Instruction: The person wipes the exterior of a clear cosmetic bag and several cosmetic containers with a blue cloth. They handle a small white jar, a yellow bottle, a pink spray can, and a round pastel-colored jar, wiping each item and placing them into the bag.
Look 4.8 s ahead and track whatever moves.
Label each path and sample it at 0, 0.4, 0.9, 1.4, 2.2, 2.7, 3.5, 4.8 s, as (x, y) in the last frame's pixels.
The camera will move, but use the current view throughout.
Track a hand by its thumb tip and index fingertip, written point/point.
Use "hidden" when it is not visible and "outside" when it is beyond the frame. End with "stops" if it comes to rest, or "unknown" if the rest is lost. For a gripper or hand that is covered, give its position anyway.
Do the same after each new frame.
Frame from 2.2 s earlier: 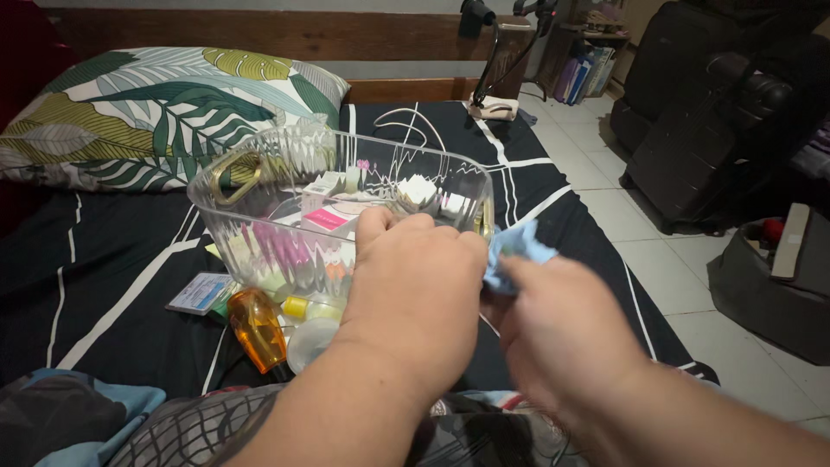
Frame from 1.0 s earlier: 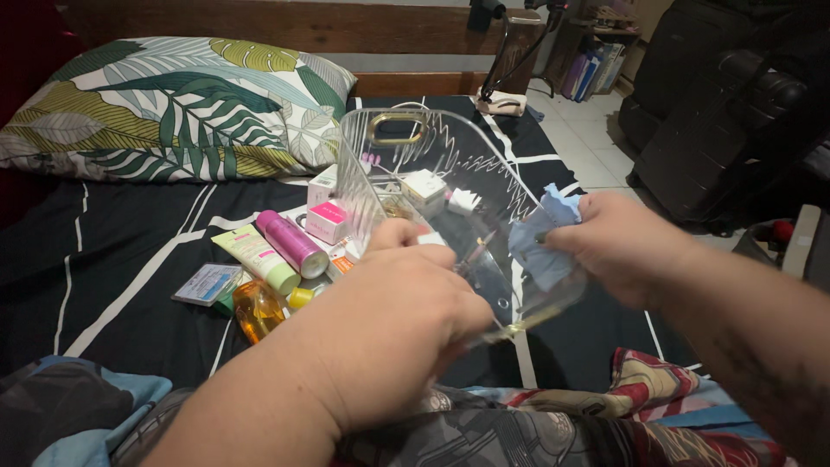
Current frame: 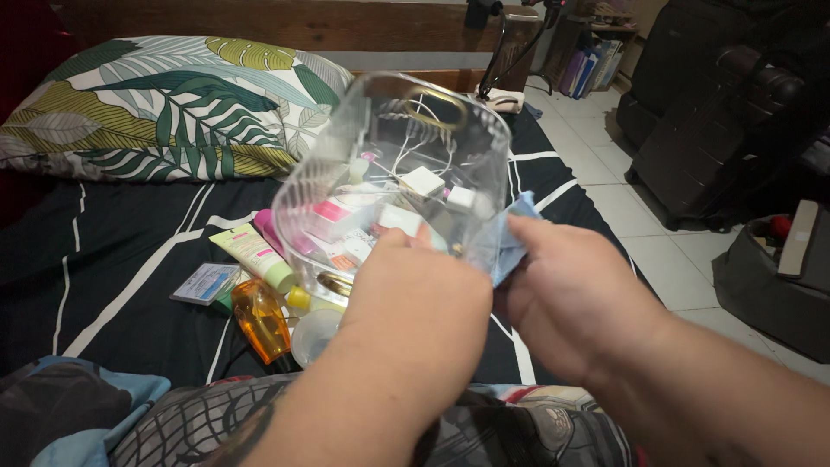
clear plastic basket with gold handles: (396, 195) (432, 208) (435, 222) (442, 225) (440, 224) (441, 228) (433, 232) (483, 295)
blue cloth: (514, 236) (553, 214) (533, 214) (532, 217) (541, 218) (536, 206) (557, 252) (542, 224)
left hand: (451, 320)/(450, 322) (471, 348)/(451, 335) (468, 314)/(472, 298) (478, 312)/(481, 300) (478, 316)/(478, 305) (492, 312)/(491, 301) (389, 304)/(397, 294) (460, 389)/(484, 393)
right hand: (511, 213)/(465, 231) (562, 205)/(521, 198) (527, 257)/(504, 192) (528, 283)/(512, 197) (526, 269)/(530, 183) (541, 258)/(536, 172) (549, 260)/(548, 252) (538, 243)/(517, 219)

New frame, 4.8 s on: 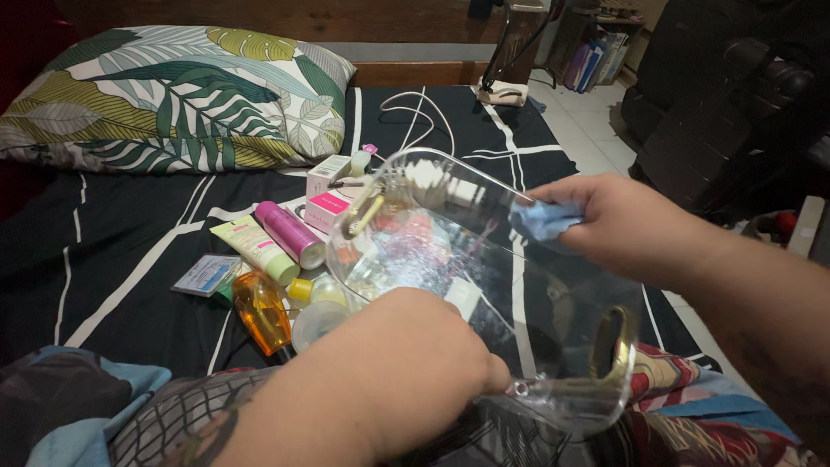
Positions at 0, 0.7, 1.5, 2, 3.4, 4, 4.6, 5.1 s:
clear plastic basket with gold handles: (486, 292) (509, 309) (501, 284) (529, 274) (459, 218) (541, 168) (472, 227) (461, 245)
blue cloth: (546, 219) (565, 223) (529, 246) (476, 255) hidden (614, 132) (555, 266) (552, 202)
left hand: (464, 386)/(487, 391) (405, 227)/(435, 231) (386, 236)/(406, 237) (403, 241)/(411, 229) (438, 177)/(362, 177) (381, 221)/(408, 265) (372, 212)/(406, 215) (403, 223)/(414, 216)
right hand: (542, 238)/(520, 214) (548, 235)/(533, 219) (518, 231)/(518, 211) (469, 312)/(463, 248) (469, 324)/(425, 311) (664, 119)/(647, 99) (583, 233)/(563, 230) (580, 220)/(559, 198)

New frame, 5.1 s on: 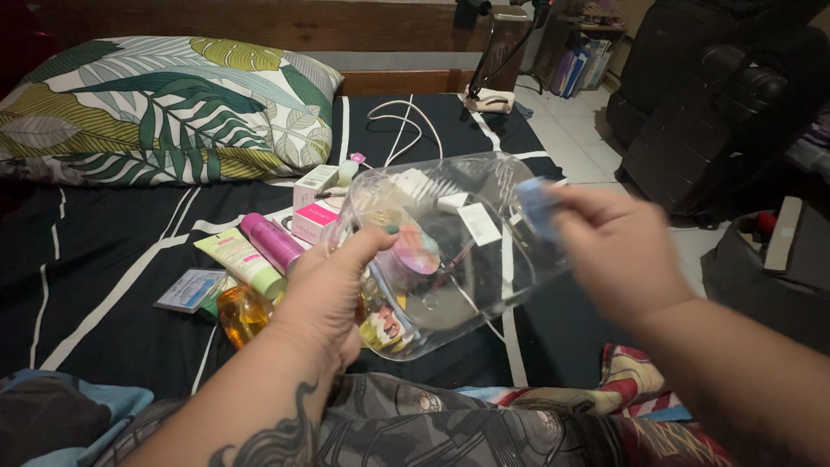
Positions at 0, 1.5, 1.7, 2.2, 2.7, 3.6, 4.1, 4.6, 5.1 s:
clear plastic basket with gold handles: (447, 253) (462, 265) (446, 267) (448, 260) (452, 270) (500, 273) (495, 270) (495, 276) (493, 279)
blue cloth: (537, 208) (437, 189) (450, 170) (463, 160) (486, 182) (499, 175) (466, 232) (519, 181) (506, 176)
left hand: (388, 232)/(400, 224) (391, 249)/(401, 229) (382, 246)/(394, 222) (371, 243)/(394, 231) (359, 264)/(372, 253) (419, 249)/(425, 241) (412, 252)/(411, 236) (427, 255)/(428, 237) (422, 266)/(429, 245)
right hand: (565, 225)/(544, 204) (467, 261)/(430, 208) (461, 234)/(437, 180) (467, 228)/(448, 170) (483, 259)/(471, 193) (489, 251)/(483, 186) (495, 317)/(458, 255) (507, 250)/(501, 190) (504, 249)/(493, 190)

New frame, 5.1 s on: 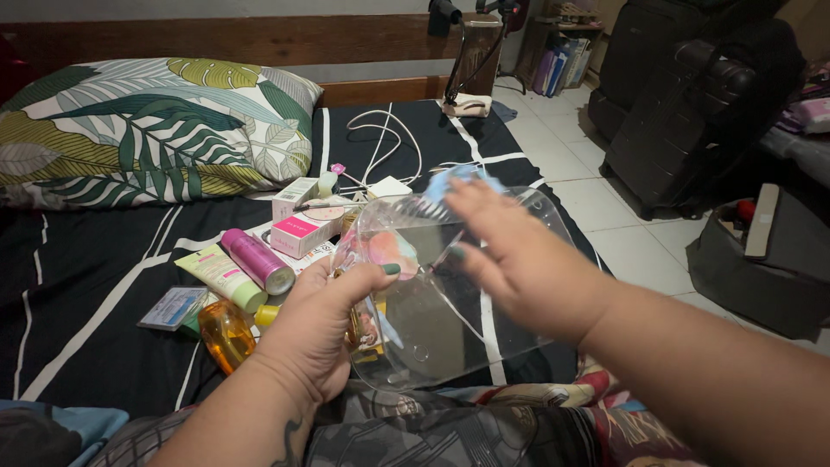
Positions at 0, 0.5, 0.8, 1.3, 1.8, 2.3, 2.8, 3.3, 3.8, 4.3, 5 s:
clear plastic basket with gold handles: (451, 285) (423, 264) (430, 261) (426, 262) (442, 260) (436, 262) (436, 269) (454, 262) (477, 292) (477, 308) (513, 268)
blue cloth: (459, 184) (511, 212) (423, 278) (502, 226) (416, 253) (482, 233) (474, 179) (459, 213) (527, 195) (572, 300) (560, 332)
left hand: (379, 277)/(389, 255) (358, 254)/(371, 243) (356, 255)/(367, 239) (360, 252)/(371, 233) (369, 256)/(365, 241) (372, 251)/(352, 235) (436, 303)/(349, 208) (448, 331)/(394, 213) (463, 372)/(473, 257) (461, 355)/(508, 319) (433, 351)/(434, 316)
right hand: (460, 256)/(448, 198) (500, 281)/(496, 220) (443, 394)/(414, 307) (491, 300)/(487, 239) (435, 356)/(409, 275) (484, 314)/(473, 245) (499, 246)/(486, 172) (502, 267)/(464, 223) (540, 209)/(512, 222) (553, 275)/(541, 280) (562, 309)/(571, 309)

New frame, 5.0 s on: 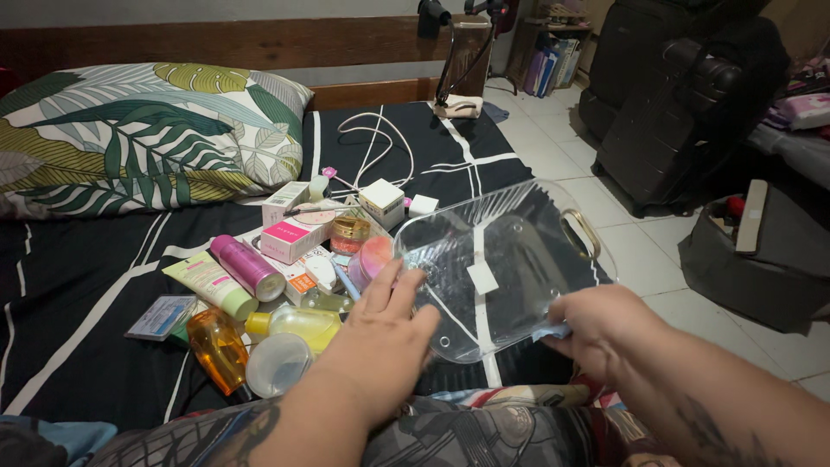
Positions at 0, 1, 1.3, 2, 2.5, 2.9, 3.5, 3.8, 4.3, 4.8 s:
clear plastic basket with gold handles: (503, 270) (536, 302) (532, 307) (489, 301) (496, 299) stops
blue cloth: (551, 332) (563, 373) (557, 368) (514, 359) (495, 357) (495, 364) (496, 347) (478, 297) (443, 253) (437, 232)
translucent white jar with green and yellow label: (279, 366) (279, 366) (279, 366) (279, 366) (314, 331) (341, 304) (378, 267) (418, 256) (425, 277) (436, 281)
left hand: (424, 355)/(425, 320) (426, 361)/(442, 350) (422, 354)/(439, 343) (403, 365)/(402, 342) (313, 385)/(293, 301) (322, 349)/(290, 300) (391, 290)/(370, 223) (445, 249)/(409, 208) (424, 246)/(424, 227) (411, 242)/(417, 229)
right hand: (553, 309)/(562, 308) (565, 329)/(558, 340) (572, 330)/(577, 367) (507, 319)/(494, 333) (488, 333)/(475, 348) (491, 331)/(481, 360) (500, 320)/(477, 320) (489, 291)/(468, 259) (458, 343)/(456, 237) (461, 317)/(455, 241)

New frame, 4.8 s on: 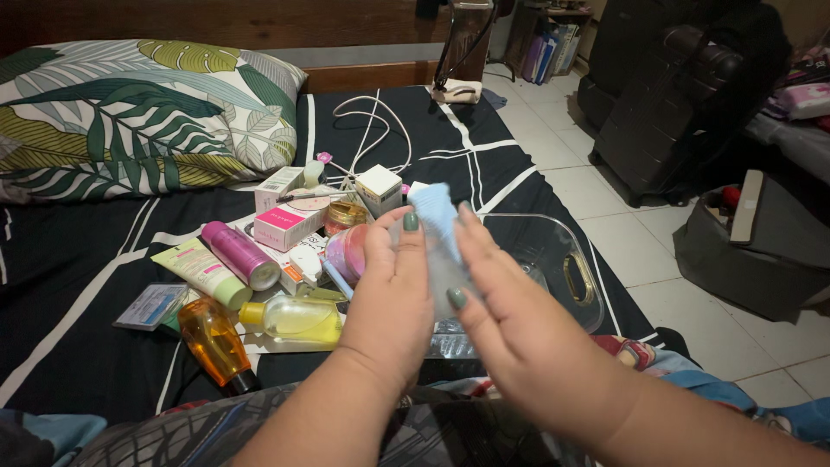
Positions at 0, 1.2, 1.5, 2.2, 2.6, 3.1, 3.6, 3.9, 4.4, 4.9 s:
blue cloth: (437, 218) (459, 218) (435, 215) (461, 220) (449, 231) (438, 239) (451, 234) (497, 266) (494, 225) (499, 252)
translucent white jar with green and yellow label: (438, 266) (438, 260) (430, 264) (435, 255) (433, 259) (428, 265) (432, 265) (450, 263) (463, 258) (461, 260)
left hand: (411, 228)/(416, 216) (412, 219)/(447, 217) (420, 220)/(450, 227) (403, 210)/(440, 210) (436, 223)/(455, 217) (417, 215)/(454, 225) (426, 219)/(456, 223) (440, 224)/(462, 224) (488, 269)/(452, 225) (473, 300)/(445, 232)
right hand: (462, 304)/(456, 227) (469, 286)/(453, 214) (463, 309)/(449, 229) (481, 271)/(459, 242) (464, 307)/(452, 234) (451, 330)/(443, 245) (464, 319)/(461, 238) (508, 262)/(466, 264) (515, 271)/(491, 242) (467, 296)/(478, 259)

